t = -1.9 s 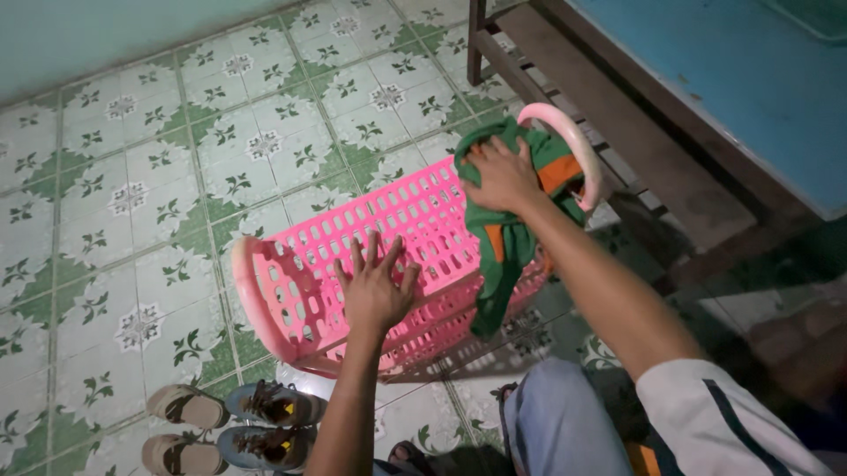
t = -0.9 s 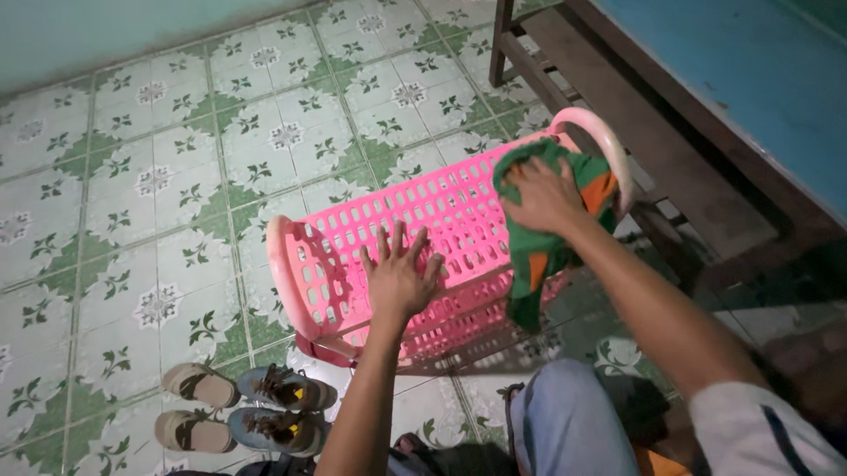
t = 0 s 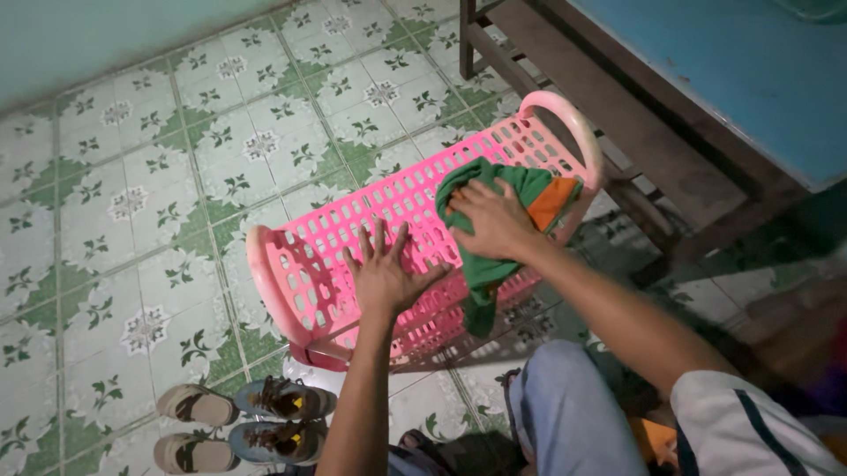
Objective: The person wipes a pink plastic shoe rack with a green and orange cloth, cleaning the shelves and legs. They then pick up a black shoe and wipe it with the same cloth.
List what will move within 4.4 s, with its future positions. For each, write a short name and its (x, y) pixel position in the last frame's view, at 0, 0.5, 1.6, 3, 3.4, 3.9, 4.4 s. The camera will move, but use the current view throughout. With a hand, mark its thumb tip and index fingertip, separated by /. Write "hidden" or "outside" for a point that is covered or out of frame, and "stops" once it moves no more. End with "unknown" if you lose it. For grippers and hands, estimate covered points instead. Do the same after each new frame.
green and orange cloth: (500, 227) (523, 205) (516, 230) (564, 213) (547, 207) (454, 253) (538, 270)
left hand: (448, 272)/(402, 222) (450, 272)/(401, 224) (447, 270)/(397, 222) (418, 246)/(400, 218) (419, 239)/(391, 210) (393, 232)/(364, 196) (414, 252)/(380, 217)
right hand: (453, 233)/(453, 201) (501, 139)/(536, 115) (469, 216)/(490, 184) (553, 245)/(522, 198) (532, 251)/(502, 211) (434, 295)/(420, 270) (536, 271)/(515, 250)

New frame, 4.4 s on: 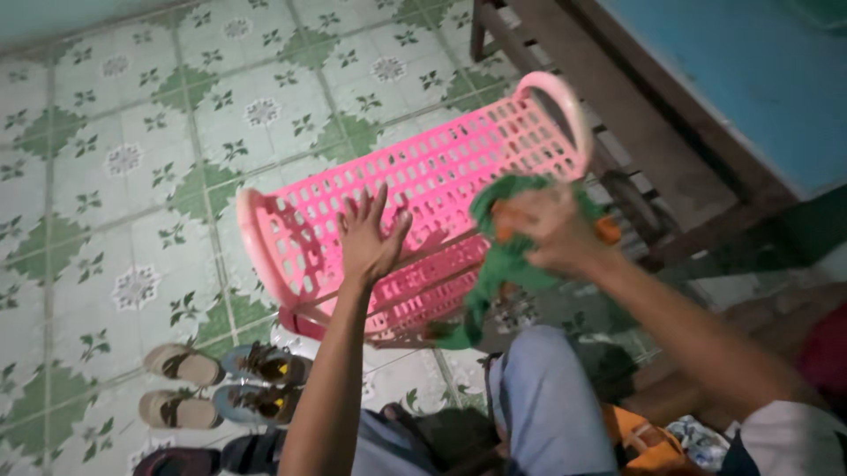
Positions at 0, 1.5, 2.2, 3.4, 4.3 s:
green and orange cloth: (523, 245) (533, 158) (528, 143) (537, 168) (533, 141)
left hand: (409, 218)/(381, 184) (491, 206)/(470, 173) (497, 204)/(475, 168) stops
right hand: (521, 246)/(503, 224) (519, 129)/(523, 85) (489, 113)/(487, 89) (531, 130)/(532, 88) (482, 93)/(489, 83)

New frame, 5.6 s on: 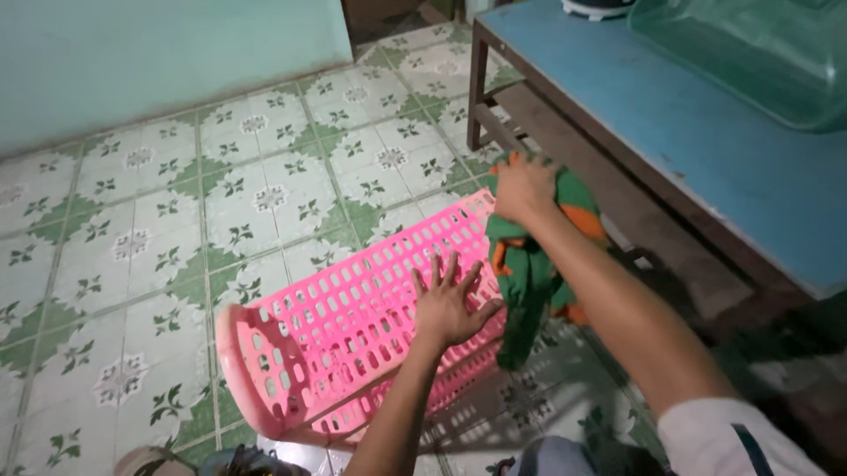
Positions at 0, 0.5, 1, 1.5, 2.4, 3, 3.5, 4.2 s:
green and orange cloth: (536, 251) (533, 228) (530, 242) (544, 281) (436, 404) (409, 376) (384, 383) (354, 388)
left hand: (502, 305)/(477, 263) (504, 308)/(480, 266) (502, 310)/(475, 266) (484, 302)/(469, 266) (299, 385)/(246, 374) (284, 345)/(260, 329) (293, 384)/(295, 373) (301, 373)/(306, 366)
right hand: (497, 202)/(507, 170) (484, 200)/(482, 175) (515, 175)/(525, 145) (553, 262)/(578, 231) (438, 367)/(445, 328) (398, 350)/(407, 316) (362, 402)/(345, 370) (327, 343)/(320, 309)

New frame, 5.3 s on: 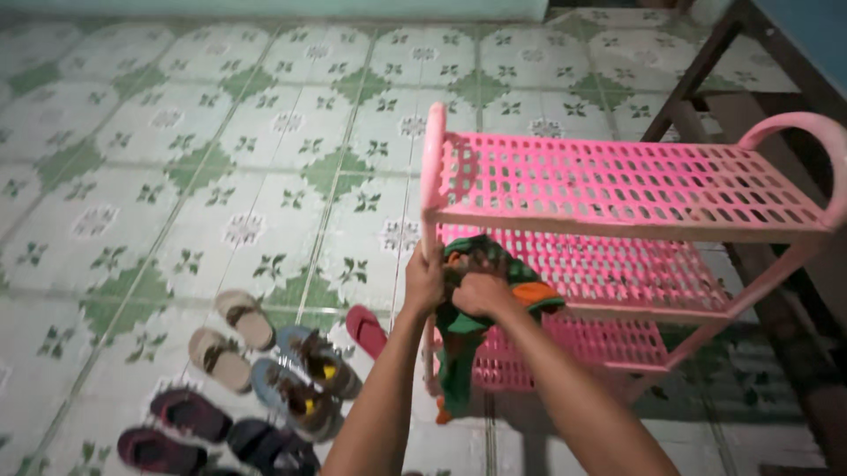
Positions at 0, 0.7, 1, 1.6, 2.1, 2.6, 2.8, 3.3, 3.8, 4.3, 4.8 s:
green and orange cloth: (476, 301) (460, 296) (472, 298) (489, 315) (470, 299) (463, 301) (460, 295) (492, 303) (493, 298) (484, 295) (497, 303)
right hand: (449, 289)/(447, 270) (436, 232)/(445, 220) (439, 262)/(449, 230) (453, 311)/(453, 291) (434, 275)/(438, 250) (431, 239)/(439, 217) (430, 234)/(437, 214) (464, 302)/(458, 276) (459, 269)/(472, 240) (467, 222)/(484, 196) (466, 267)/(475, 238)

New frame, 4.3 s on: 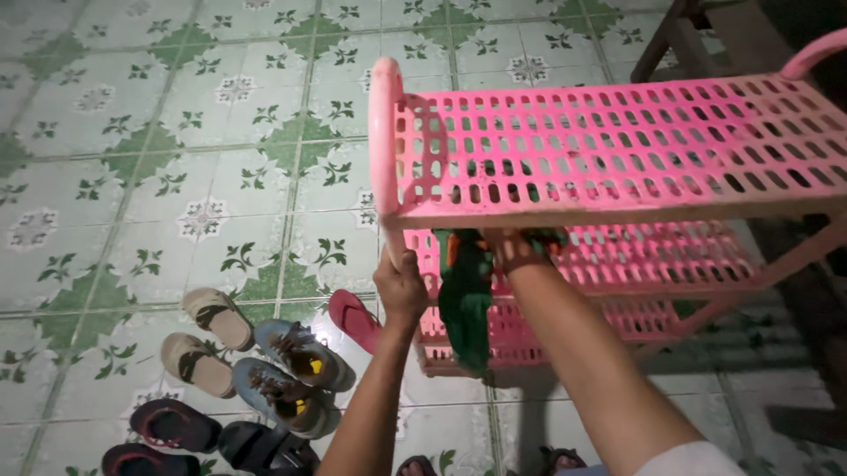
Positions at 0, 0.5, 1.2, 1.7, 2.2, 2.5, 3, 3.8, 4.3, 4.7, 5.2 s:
green and orange cloth: (474, 278) (490, 286) (489, 293) (476, 286) (493, 292) (504, 298) (492, 287) (498, 289) (555, 310) (531, 288) (518, 277)
right hand: (445, 198)/(462, 165) (451, 251)/(456, 216) (456, 261)/(464, 241) (448, 214)/(461, 190) (453, 265)/(459, 231) (464, 314)/(458, 286) (462, 232)/(466, 205) (458, 259)/(466, 226) (520, 307)/(517, 282) (498, 240)/(516, 204) (494, 204)/(516, 179)

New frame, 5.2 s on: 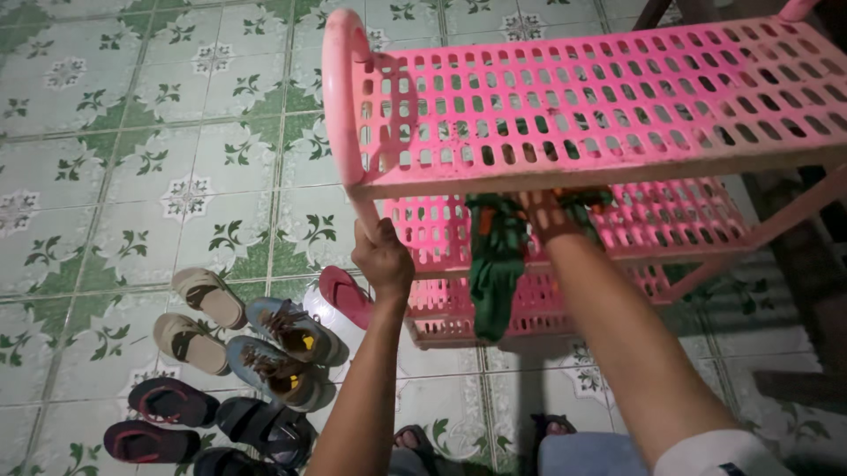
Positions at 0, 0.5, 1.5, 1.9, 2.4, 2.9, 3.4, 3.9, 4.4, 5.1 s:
green and orange cloth: (506, 249) (528, 265) (517, 252) (513, 257) (532, 272) (517, 254) (516, 247) (504, 249) (572, 265) (555, 253)
left hand: (386, 219)/(386, 228) (388, 221)/(386, 224) (391, 222)/(391, 227) (393, 221)/(391, 230) (392, 225)/(387, 223) (392, 225)/(389, 231) (458, 222)/(445, 184) (467, 219)/(446, 186) (461, 229)/(445, 197) (496, 234)/(441, 190)
right hand: (480, 174)/(503, 148) (488, 263)/(499, 231) (485, 189)/(505, 154) (482, 194)/(501, 158) (498, 289)/(493, 257) (484, 205)/(496, 172) (483, 194)/(499, 157) (485, 173)/(506, 136) (545, 259)/(544, 221) (529, 213)/(543, 176)

